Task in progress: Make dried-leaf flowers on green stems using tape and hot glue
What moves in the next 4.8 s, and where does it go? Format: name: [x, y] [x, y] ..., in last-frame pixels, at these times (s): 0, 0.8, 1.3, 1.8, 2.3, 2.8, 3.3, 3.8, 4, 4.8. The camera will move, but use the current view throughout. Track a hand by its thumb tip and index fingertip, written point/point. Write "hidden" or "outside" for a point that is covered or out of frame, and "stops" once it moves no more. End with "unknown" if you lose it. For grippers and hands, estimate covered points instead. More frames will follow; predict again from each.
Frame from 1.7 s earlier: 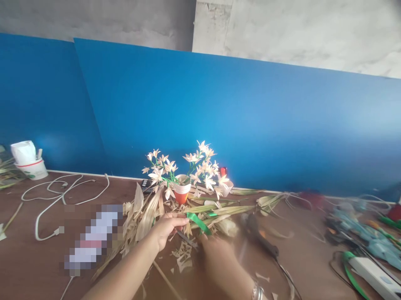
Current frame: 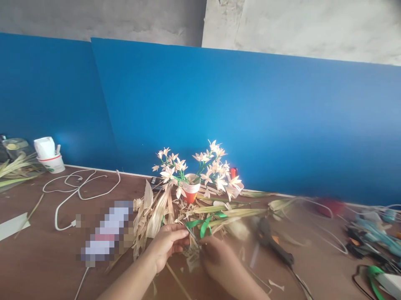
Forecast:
scissors: [195, 239] [197, 237] [197, 239] [197, 238] [196, 238] [197, 240] [197, 240] [198, 240] [198, 240] [206, 231]
strip of green tape: [204, 225] [204, 223] [204, 224] [204, 224] [204, 225] [203, 225] [204, 226] [181, 247] stops
left hand: [191, 233]/[187, 231] [193, 232]/[191, 234] [194, 233]/[191, 236] [195, 235]/[190, 237] [195, 236]/[193, 240] [196, 238]/[192, 240] [197, 239]/[193, 242] [197, 240]/[195, 243] [197, 241]/[196, 243] [193, 237]/[190, 236]
right hand: [205, 261]/[197, 249] [204, 258]/[192, 240] [205, 258]/[194, 242] [206, 258]/[194, 242] [206, 259]/[195, 246] [208, 259]/[196, 246] [208, 259]/[197, 247] [206, 259]/[197, 246] [208, 259]/[198, 246] [213, 249]/[208, 235]

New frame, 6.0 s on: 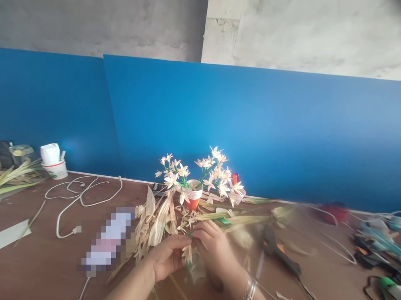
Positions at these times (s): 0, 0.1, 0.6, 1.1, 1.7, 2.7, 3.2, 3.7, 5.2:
dried-leaf flower on green stem: [188, 252] [189, 237] [189, 219] [191, 226] [189, 227] [190, 230] [192, 231] [193, 238] [199, 241]
left hand: [192, 239]/[189, 242] [192, 235]/[190, 245] [192, 233]/[188, 235] [196, 238]/[193, 244] [189, 231]/[188, 235] [188, 232]/[190, 236] [190, 233]/[190, 242] [193, 237]/[193, 244] [195, 241]/[198, 248]
right hand: [195, 238]/[189, 240] [198, 238]/[192, 240] [189, 238]/[190, 241] [192, 235]/[191, 232] [198, 228]/[199, 233] [196, 233]/[199, 238] [199, 229]/[200, 231] [198, 230]/[203, 238] [202, 230]/[200, 236]

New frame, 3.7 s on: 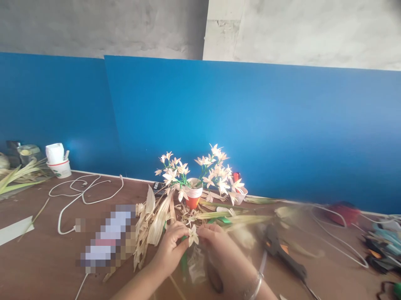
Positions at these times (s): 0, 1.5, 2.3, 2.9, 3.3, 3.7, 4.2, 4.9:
dried-leaf flower on green stem: [192, 236] [198, 239] [190, 229] [192, 227] [191, 231] [182, 217] [176, 210] hidden
left hand: [193, 235]/[193, 243] [195, 240]/[197, 247] [186, 233]/[190, 238] [191, 233]/[193, 238] [192, 235]/[193, 240] [179, 219]/[178, 224] [169, 212]/[174, 212] [161, 222]/[156, 233]
right hand: [198, 228]/[203, 236] [201, 228]/[200, 234] [190, 240]/[195, 244] [199, 225]/[196, 222] [196, 228]/[194, 229] [206, 224]/[202, 224] [201, 235]/[199, 244] [203, 241]/[199, 242]

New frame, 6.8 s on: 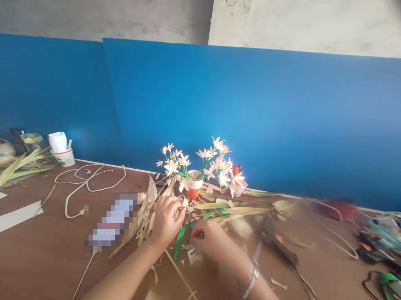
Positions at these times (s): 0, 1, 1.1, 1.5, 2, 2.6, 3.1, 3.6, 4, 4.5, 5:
right hand: [199, 240]/[194, 247] [204, 235]/[201, 233] [201, 232]/[201, 231] [194, 216]/[194, 222] [199, 217]/[195, 222] [198, 219]/[192, 226] [199, 218]/[191, 222] [200, 219]/[192, 225] stops

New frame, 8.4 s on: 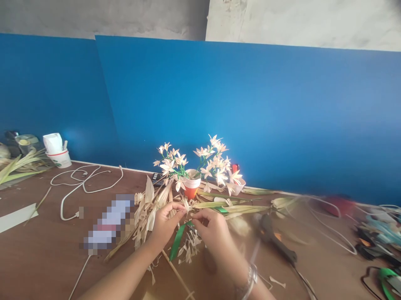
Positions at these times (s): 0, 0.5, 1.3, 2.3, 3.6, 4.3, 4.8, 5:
small dried-leaf flower head: [187, 205] [187, 206] [188, 204] [189, 208] [190, 207] [190, 208] [194, 217] [196, 220]
left hand: [184, 210]/[185, 212] [185, 211]/[185, 212] [191, 212]/[190, 216] [188, 212]/[191, 216] [189, 213]/[189, 220] [189, 215]/[191, 219] [191, 220]/[195, 223] [194, 223]/[196, 227]
right hand: [197, 221]/[192, 223] [192, 221]/[193, 227] [192, 220]/[192, 222] [193, 221]/[192, 221] [193, 214]/[198, 228] [194, 219]/[191, 219] [203, 208]/[200, 208] [199, 210]/[203, 219]

